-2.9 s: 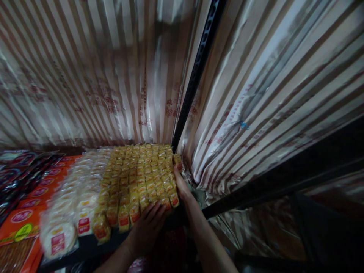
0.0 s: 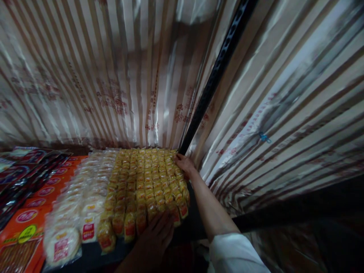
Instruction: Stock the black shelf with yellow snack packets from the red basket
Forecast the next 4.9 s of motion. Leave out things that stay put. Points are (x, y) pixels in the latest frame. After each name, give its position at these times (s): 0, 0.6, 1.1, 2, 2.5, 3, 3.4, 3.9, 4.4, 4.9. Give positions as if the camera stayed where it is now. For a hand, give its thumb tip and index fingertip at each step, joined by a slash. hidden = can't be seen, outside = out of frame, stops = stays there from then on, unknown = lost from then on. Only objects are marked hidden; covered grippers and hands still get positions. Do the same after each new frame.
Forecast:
left hand: (170, 244)/(175, 226) (166, 239)/(177, 224) (168, 241)/(177, 225) (167, 241)/(176, 226) (167, 241)/(176, 225) (168, 243)/(175, 227) (167, 243)/(173, 227) (167, 242)/(172, 228) outside (157, 272)/(159, 269)

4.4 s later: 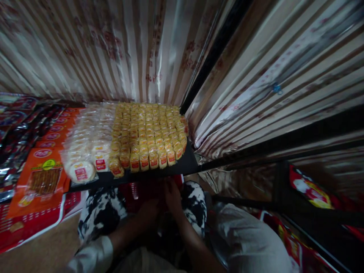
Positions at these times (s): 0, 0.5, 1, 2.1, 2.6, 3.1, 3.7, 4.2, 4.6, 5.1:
yellow snack packet: hidden hidden hidden (194, 149) (186, 119) (184, 120) (186, 114) (188, 124) stops
yellow snack packet: hidden hidden hidden (185, 155) (180, 142) (179, 142) (180, 143) (181, 145) stops
left hand: (161, 212)/(167, 204) (157, 192)/(158, 191) (161, 185)/(161, 184) (184, 153)/(182, 144) (177, 139)/(176, 132) (177, 139)/(175, 134) (179, 139)/(175, 134) (180, 141)/(177, 135) stops

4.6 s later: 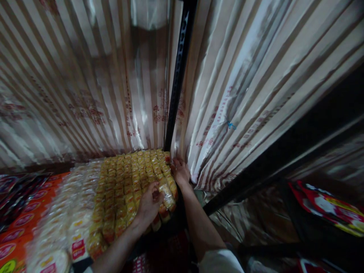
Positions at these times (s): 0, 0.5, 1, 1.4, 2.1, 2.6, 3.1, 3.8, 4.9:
yellow snack packet: (167, 196) (166, 195) (163, 195) (162, 195) (161, 198) (160, 198) (162, 196) (174, 169) (174, 161)
left hand: (164, 192)/(161, 184) (162, 193)/(160, 185) (160, 194)/(159, 185) (159, 194)/(157, 186) (159, 195)/(156, 187) (159, 196)/(156, 188) (159, 193)/(157, 185) (172, 167)/(172, 162) (172, 158)/(174, 151)
right hand: (173, 166)/(173, 160) (172, 170)/(169, 165) (174, 171)/(171, 168) (176, 168)/(173, 166) (176, 167)/(173, 166) (173, 157)/(171, 156) (175, 157)/(174, 152) (178, 172)/(177, 168) (181, 174)/(180, 168)

